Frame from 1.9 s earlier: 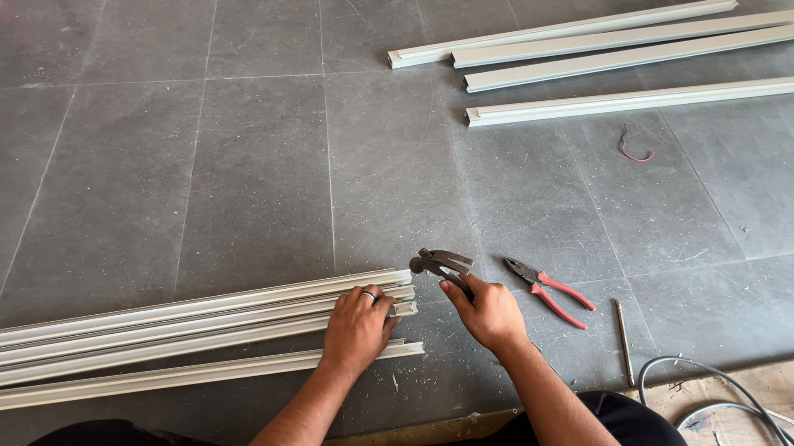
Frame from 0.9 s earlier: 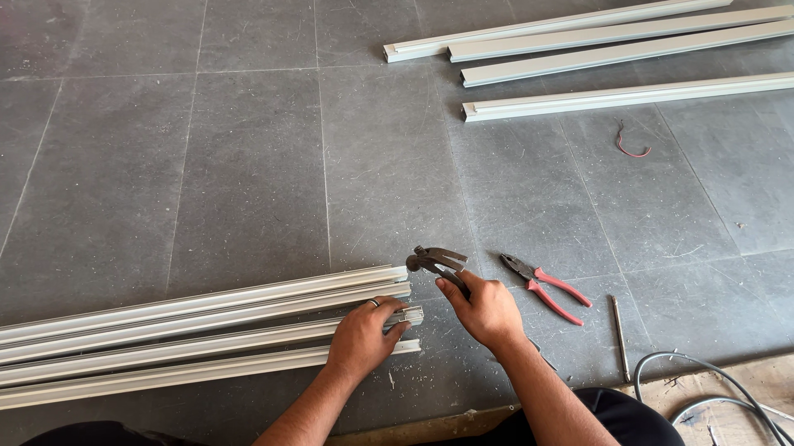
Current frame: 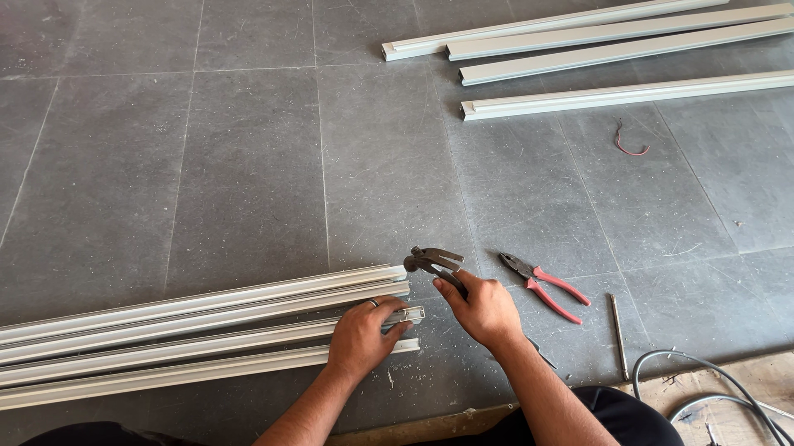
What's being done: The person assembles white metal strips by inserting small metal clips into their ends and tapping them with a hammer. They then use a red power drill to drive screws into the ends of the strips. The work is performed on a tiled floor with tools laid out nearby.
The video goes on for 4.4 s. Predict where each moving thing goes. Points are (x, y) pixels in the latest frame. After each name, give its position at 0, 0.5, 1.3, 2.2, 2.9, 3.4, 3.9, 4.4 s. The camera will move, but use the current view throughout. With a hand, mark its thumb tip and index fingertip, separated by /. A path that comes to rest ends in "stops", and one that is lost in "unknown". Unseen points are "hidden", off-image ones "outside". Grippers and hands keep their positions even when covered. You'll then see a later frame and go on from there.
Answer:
claw hammer: (460, 286) (460, 287) (472, 319) (477, 291) (467, 278) stops
small metal clip: (408, 315) (406, 317) (409, 318) (407, 317) (399, 296) (397, 287) stops
left hand: (410, 326)/(403, 306) (408, 328)/(401, 308) (409, 329)/(400, 307) (408, 330)/(404, 309) (408, 309)/(398, 288) (400, 296)/(391, 279) stops
right hand: (435, 283)/(455, 294) (435, 284)/(455, 296) (441, 312)/(454, 314) (452, 292)/(466, 298) (449, 271)/(459, 283) stops

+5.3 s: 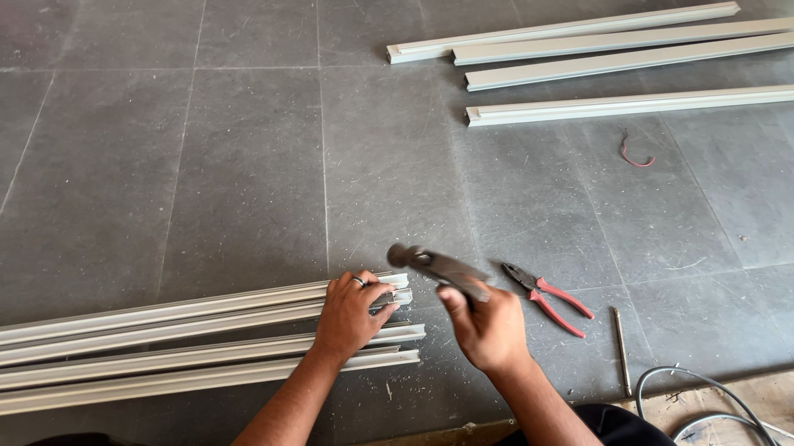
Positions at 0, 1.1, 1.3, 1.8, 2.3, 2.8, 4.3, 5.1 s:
small metal clip: (397, 297) (411, 303) (395, 281) (396, 283) (395, 283) (395, 281) (395, 284) (386, 278)
left hand: (398, 309)/(391, 289) (389, 310)/(394, 286) (393, 290)/(380, 273) (394, 295)/(384, 276) (394, 294)/(386, 276) (395, 294)/(387, 274) (395, 295)/(388, 275) (393, 284)/(379, 254)
right hand: (441, 291)/(444, 290) (447, 283)/(459, 294) (445, 281)/(458, 294) (447, 279)/(460, 298) (444, 281)/(458, 299) (442, 282)/(456, 300) (442, 283)/(444, 281) (457, 288)/(476, 298)

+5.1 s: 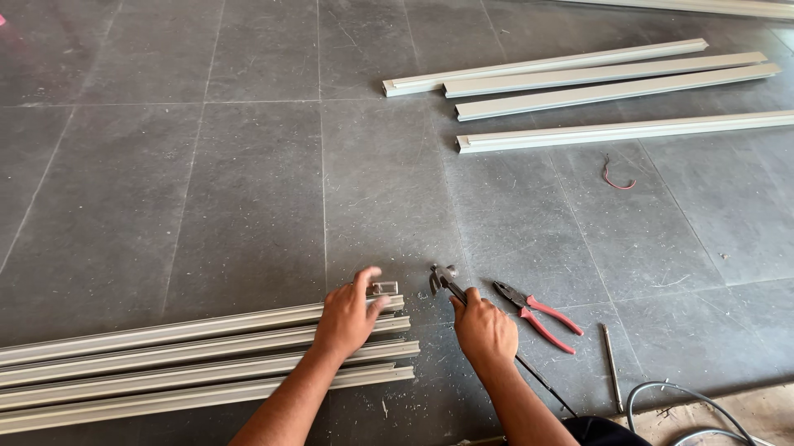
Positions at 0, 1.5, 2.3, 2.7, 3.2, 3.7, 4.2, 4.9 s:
claw hammer: (471, 307) (459, 323) stops
red power drill: hidden hidden outside outside (452, 337) (447, 329) stops
small metal clip: (383, 289) (375, 266) stops
white metal strip: (208, 373) (183, 371) (192, 356) stops
white metal strip: (205, 349) (184, 353) (192, 339) stops
white metal strip: (207, 396) (177, 392) (195, 373) stops
left hand: (391, 295)/(377, 267) (335, 398)/(326, 303) (346, 398)/(340, 304) (333, 394)/(334, 305) (327, 364)/(314, 283) (329, 359)/(317, 280) stops

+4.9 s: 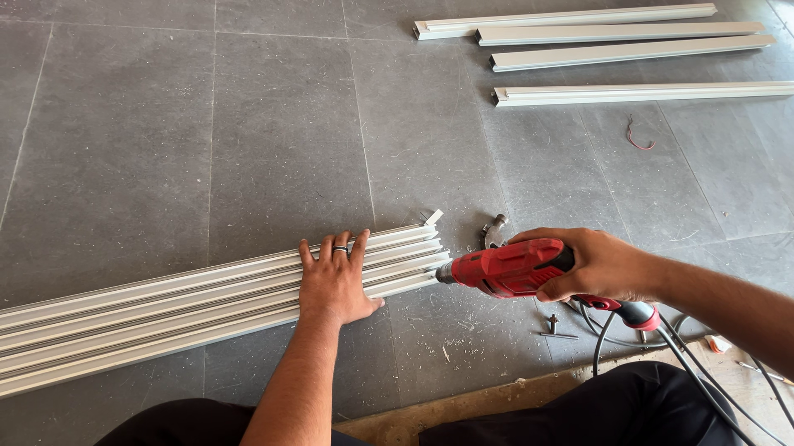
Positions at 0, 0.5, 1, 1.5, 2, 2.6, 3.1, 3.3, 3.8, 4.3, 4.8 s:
red power drill: (533, 271) (509, 267) (502, 263) (498, 262) (485, 255) (535, 232) (525, 236) (521, 235) (510, 237) stops
right hand: (534, 306)/(506, 244) (473, 283)/(481, 257) (477, 285)/(477, 244) (480, 294)/(472, 244) (475, 289)/(460, 245) (519, 247)/(515, 225) (508, 255)/(505, 232) (504, 253)/(503, 231) (492, 258)/(489, 221) (490, 262)/(481, 222) (496, 262)/(481, 221)

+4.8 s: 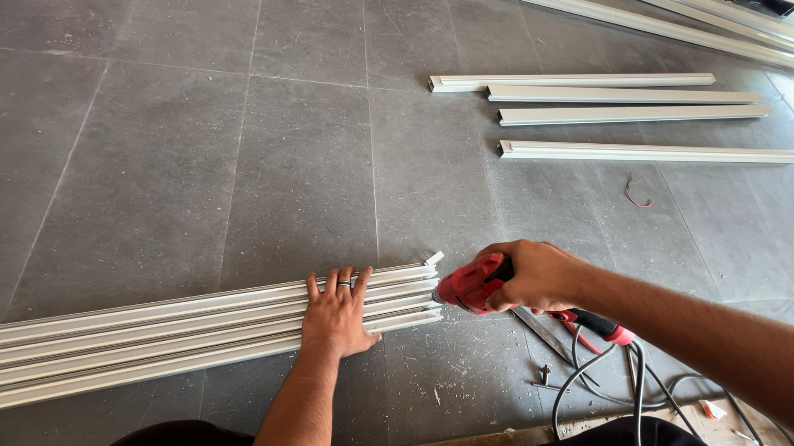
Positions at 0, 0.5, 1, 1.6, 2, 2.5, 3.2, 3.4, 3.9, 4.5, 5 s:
red power drill: (501, 285) (488, 286) (474, 285) (468, 282) (518, 250) (509, 258) (479, 255) (488, 255) (486, 252) (475, 272) (472, 267)
right hand: (492, 310)/(480, 267) (495, 319)/(469, 269) (486, 319)/(455, 271) (478, 316)/(447, 268) (503, 263)/(494, 237) (496, 275)/(493, 247) (480, 282)/(458, 245) (485, 279)/(464, 242) (483, 275)/(467, 238) (491, 304)/(457, 254) (497, 295)/(454, 252)

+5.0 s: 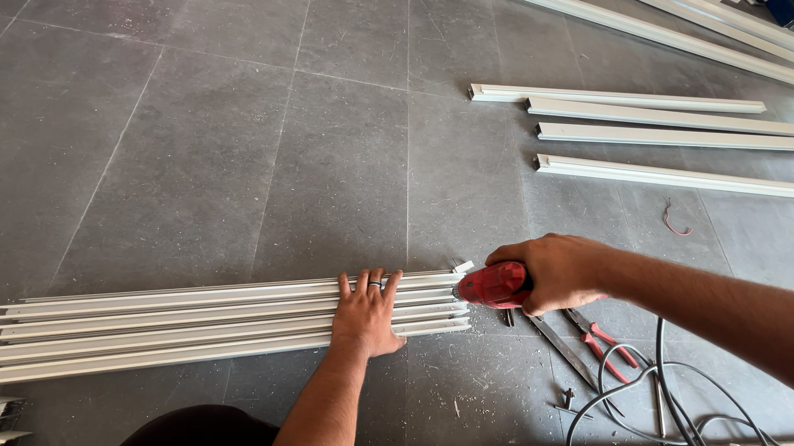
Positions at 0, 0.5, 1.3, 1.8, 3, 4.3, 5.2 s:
red power drill: (511, 285) (500, 280) (539, 260) (534, 260) (503, 263) (502, 269) (564, 319)
left hand: (396, 347)/(395, 273) (397, 348)/(392, 273) (397, 348)/(392, 272) (397, 348)/(392, 273) (396, 347)/(390, 274) (396, 347)/(389, 273) (338, 344)/(360, 266)
right hand: (536, 317)/(492, 268) (527, 309)/(479, 265) (546, 287)/(514, 240) (541, 283)/(514, 242) (532, 289)/(488, 244) (534, 294)/(483, 249) (588, 327)/(558, 311)

